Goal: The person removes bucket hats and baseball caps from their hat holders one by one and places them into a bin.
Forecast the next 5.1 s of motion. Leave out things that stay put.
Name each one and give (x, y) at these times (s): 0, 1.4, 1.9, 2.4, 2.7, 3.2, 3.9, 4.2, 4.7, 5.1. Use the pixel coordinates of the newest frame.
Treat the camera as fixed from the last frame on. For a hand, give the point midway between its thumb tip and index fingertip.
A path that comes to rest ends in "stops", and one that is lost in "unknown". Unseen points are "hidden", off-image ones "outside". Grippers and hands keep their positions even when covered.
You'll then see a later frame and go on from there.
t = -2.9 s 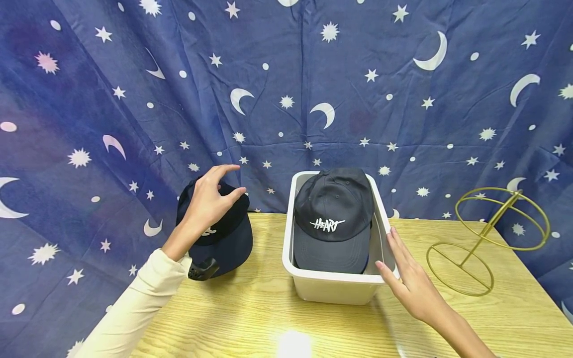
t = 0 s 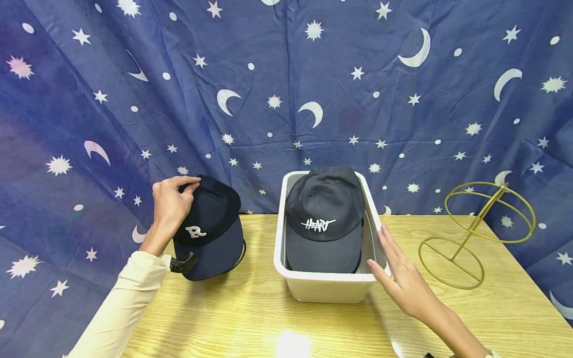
navy baseball cap with white R: (208, 226) (207, 220) (204, 219) (193, 221) (186, 224) (183, 222) (197, 211) (204, 209) (222, 206) (245, 201)
left hand: (197, 180) (182, 173) (173, 175) (160, 176) (156, 176) (156, 164) (167, 147) (179, 142) (202, 136) (228, 134)

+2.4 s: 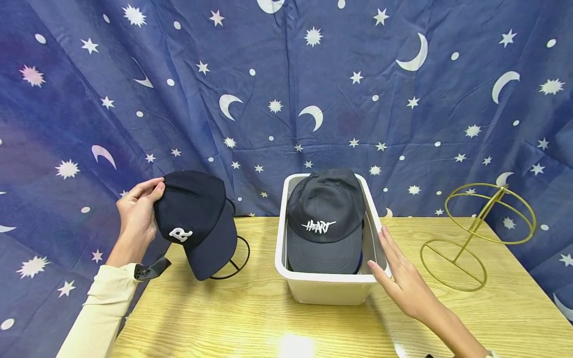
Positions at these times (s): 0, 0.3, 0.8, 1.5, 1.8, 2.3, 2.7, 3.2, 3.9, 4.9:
navy baseball cap with white R: (196, 222) (189, 224) (186, 222) (200, 211) (210, 208) (227, 204) (249, 200) (274, 198) (301, 200) hidden
left hand: (164, 179) (160, 178) (160, 167) (171, 150) (183, 146) (205, 139) (230, 137) (260, 136) (291, 140) unknown

